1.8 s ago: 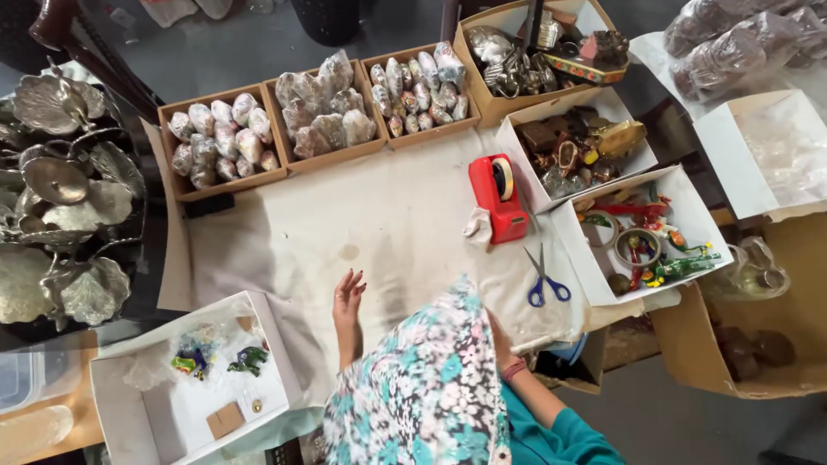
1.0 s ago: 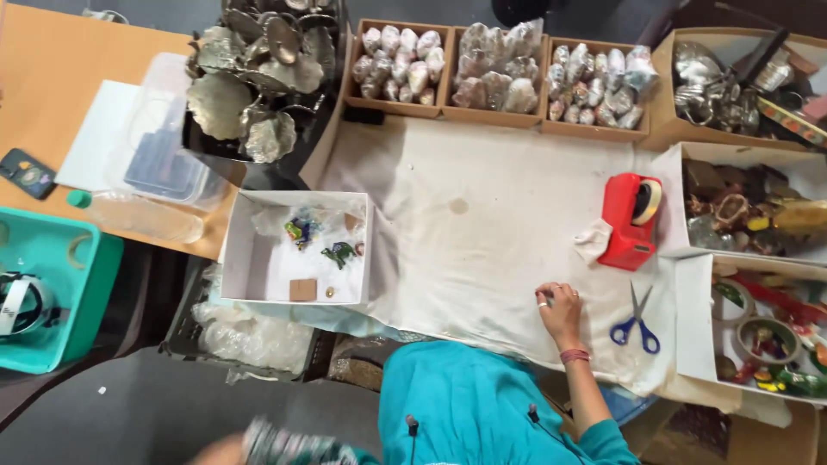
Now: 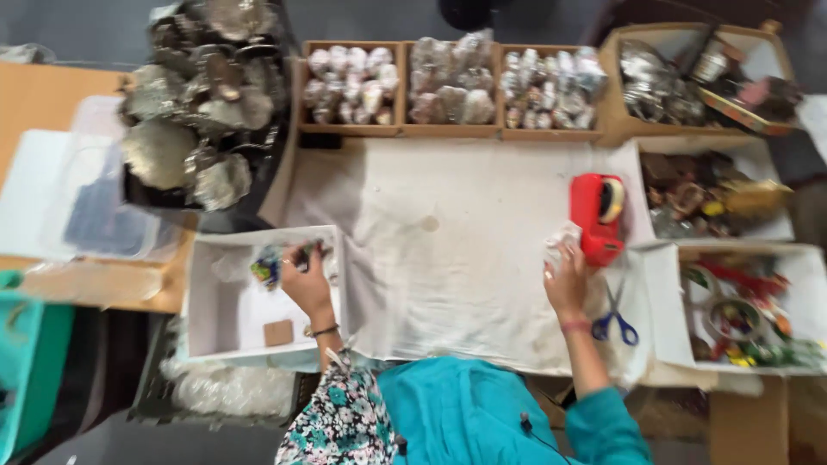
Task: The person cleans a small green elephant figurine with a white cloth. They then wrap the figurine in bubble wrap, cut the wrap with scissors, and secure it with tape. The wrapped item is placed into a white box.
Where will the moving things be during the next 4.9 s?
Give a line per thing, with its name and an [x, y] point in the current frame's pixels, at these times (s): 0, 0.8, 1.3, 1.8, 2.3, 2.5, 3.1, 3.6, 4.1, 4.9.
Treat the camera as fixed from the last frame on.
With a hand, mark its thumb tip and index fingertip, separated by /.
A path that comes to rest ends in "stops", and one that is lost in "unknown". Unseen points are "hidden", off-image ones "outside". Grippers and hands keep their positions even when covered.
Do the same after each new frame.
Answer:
small green elephant figurine: [305, 254] [448, 215] [450, 216] [451, 215] [453, 213] [473, 208] [456, 210] [456, 217] [450, 226] [450, 229]
small white cloth: [561, 243] [472, 213] [470, 191] [444, 214] [473, 217] [492, 208] [495, 197] [474, 210] [469, 215] [467, 217]
left hand: [316, 248]/[305, 245] [435, 203]/[451, 183] [438, 205]/[458, 191] [422, 199]/[444, 183] [424, 200]/[448, 184] [452, 200]/[473, 185] [453, 206]/[459, 206] [458, 216]/[453, 217] [451, 209]/[451, 220] [452, 211]/[451, 221]
right hand: [547, 262]/[558, 242] [477, 234]/[473, 217] [465, 232]/[458, 202] [456, 234]/[453, 223] [466, 229]/[472, 214] [490, 208]/[492, 198] [506, 197]/[502, 185] [478, 202]/[477, 195] [482, 225]/[474, 203] [474, 221]/[470, 210]

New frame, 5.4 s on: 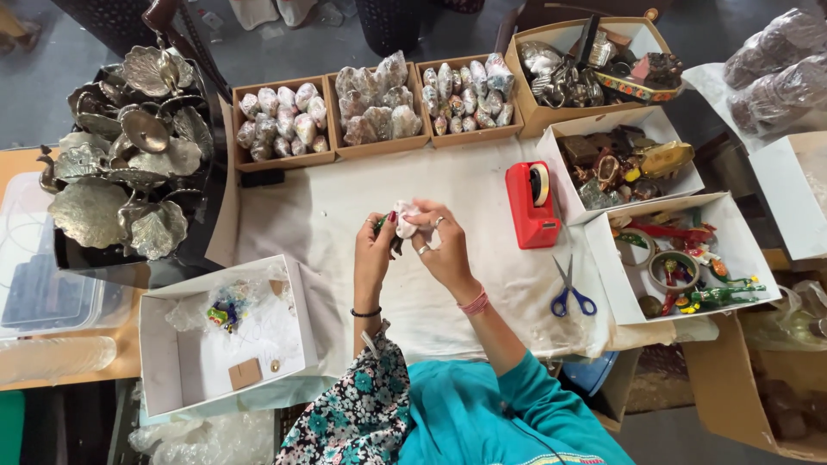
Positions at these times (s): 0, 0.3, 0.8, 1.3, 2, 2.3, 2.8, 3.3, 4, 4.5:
small green elephant figurine: [388, 232] [389, 231] [393, 232] [396, 233] [393, 238] [385, 226] [424, 205] [398, 203] [386, 214] [403, 219]
small white cloth: [410, 220] [402, 216] [412, 228] [411, 225] [410, 229] [421, 201] [432, 192] [418, 196] [398, 205] [424, 196]
left hand: [392, 216]/[395, 228] [392, 216]/[397, 225] [397, 220]/[396, 226] [403, 224]/[401, 230] [395, 221]/[399, 231] [377, 217]/[384, 224] [422, 204]/[422, 202] [396, 204]/[397, 202] [387, 218]/[386, 213] [395, 222]/[398, 219]
right hand: [412, 224]/[412, 215] [413, 227]/[411, 217] [418, 226]/[418, 222] [418, 223]/[415, 225] [417, 231]/[418, 222] [433, 207]/[433, 203] [444, 188]/[439, 186] [432, 197]/[425, 186] [410, 192]/[407, 192] [422, 192]/[422, 185]

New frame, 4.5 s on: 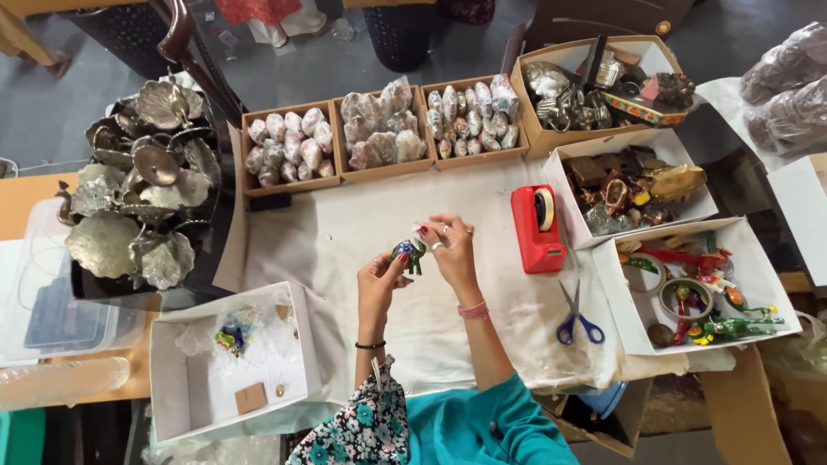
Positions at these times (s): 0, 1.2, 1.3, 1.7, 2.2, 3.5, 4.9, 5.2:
small green elephant figurine: [408, 253] [394, 255] [396, 258] [388, 251] [396, 248] [401, 254] stops
small white cloth: [428, 232] [415, 254] [416, 250] [414, 253] [429, 231] [424, 225] [428, 248] [433, 251]
right hand: [427, 229]/[426, 221] [418, 249]/[406, 241] [416, 242]/[410, 230] [429, 240]/[414, 227] [446, 227]/[442, 220] [427, 225]/[426, 211] [425, 243]/[440, 209] [433, 228]/[443, 224]

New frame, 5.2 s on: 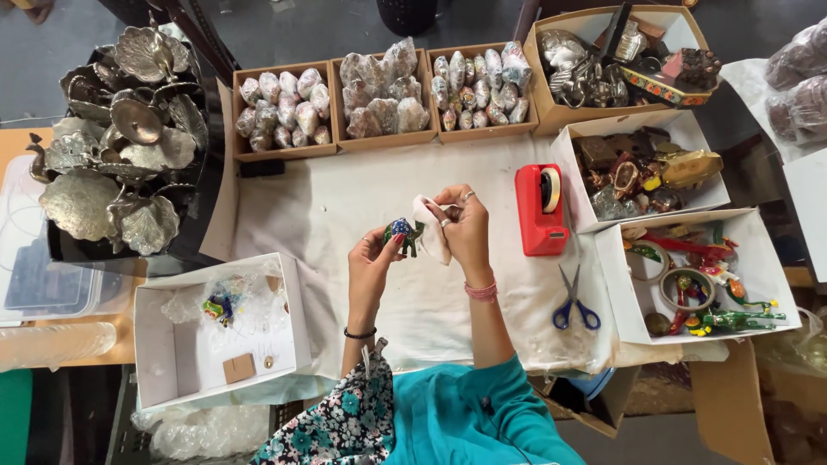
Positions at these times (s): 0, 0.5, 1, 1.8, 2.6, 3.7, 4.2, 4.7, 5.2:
small green elephant figurine: [402, 234] [387, 236] [395, 229] [402, 224] [399, 209] [372, 205] [359, 209] [373, 206] [368, 206]
small white cloth: [430, 229] [402, 226] [415, 215] [424, 217] [441, 198] [400, 207] [376, 210] [392, 212] [394, 214]
left hand: [397, 236]/[398, 227] [382, 232]/[386, 227] [398, 228]/[395, 218] [409, 227]/[407, 210] [401, 218]/[396, 206] [371, 214]/[376, 216] [359, 217]/[361, 214] [374, 217]/[370, 211] [361, 219]/[367, 213]
right hand: [431, 204]/[442, 200] [416, 228]/[396, 207] [420, 212]/[412, 202] [431, 203]/[434, 218] [470, 187]/[446, 198] [390, 216]/[397, 214] [391, 230]/[384, 208] [396, 212]/[390, 206] [399, 222]/[400, 213]

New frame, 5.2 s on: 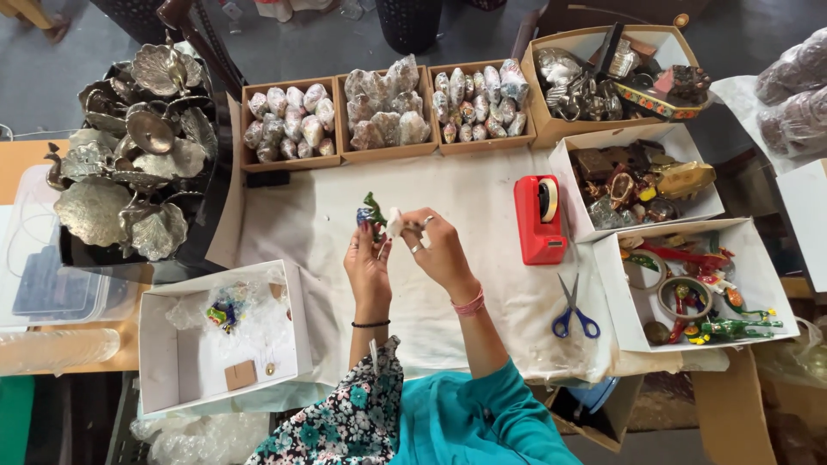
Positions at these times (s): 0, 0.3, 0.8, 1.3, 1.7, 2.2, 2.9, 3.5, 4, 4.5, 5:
small green elephant figurine: [370, 216] [386, 215] [390, 222] [404, 227] [382, 225] [384, 217] [388, 233] [381, 222] [379, 231] [386, 239] [379, 229]
small white cloth: [395, 222] [403, 236] [410, 244] [421, 224] [441, 208] [401, 213] [392, 216] [396, 220] [385, 217] [394, 218] [393, 221]
left hand: [363, 228]/[369, 223] [379, 227]/[384, 216] [381, 231]/[393, 225] [404, 238]/[389, 211] [389, 233]/[372, 211] [392, 234]/[380, 208] [386, 239]/[390, 222] [372, 232]/[372, 216] [389, 238]/[393, 223] [376, 231]/[394, 226] [371, 236]/[373, 228]
right hand: [400, 231]/[401, 222] [410, 220]/[397, 223] [408, 231]/[405, 238] [426, 213]/[410, 219] [452, 200]/[449, 183] [414, 222]/[410, 205] [403, 230]/[395, 214] [401, 237]/[395, 213] [394, 235]/[383, 224] [405, 227]/[396, 215] [400, 223]/[403, 217]

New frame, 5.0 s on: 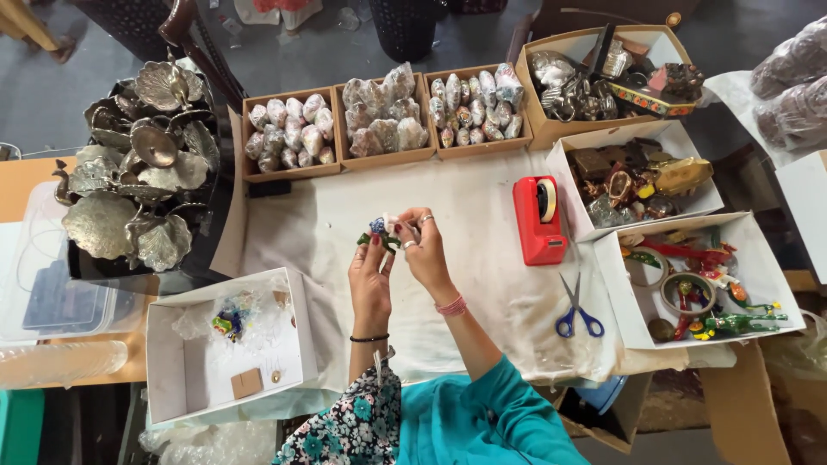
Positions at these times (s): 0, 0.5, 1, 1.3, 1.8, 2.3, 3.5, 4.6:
small green elephant figurine: [379, 234] [388, 242] [392, 239] [394, 242] [372, 236] [367, 238] [381, 226] [393, 249]
small white cloth: [392, 225] [401, 230] [408, 230] [408, 230] [406, 240] [376, 222] [420, 235] [377, 229]
left hand: [371, 241]/[373, 233] [380, 239]/[387, 226] [382, 240]/[388, 223] [378, 241]/[389, 228] [360, 242]/[359, 232] [371, 244]/[365, 238] [370, 237]/[363, 227] [362, 239]/[380, 223]
right hand: [399, 226]/[401, 221] [409, 220]/[413, 216] [417, 218]/[421, 212] [412, 221]/[413, 217] [410, 242]/[403, 228] [388, 240]/[373, 222] [429, 224]/[416, 225] [396, 238]/[380, 225]

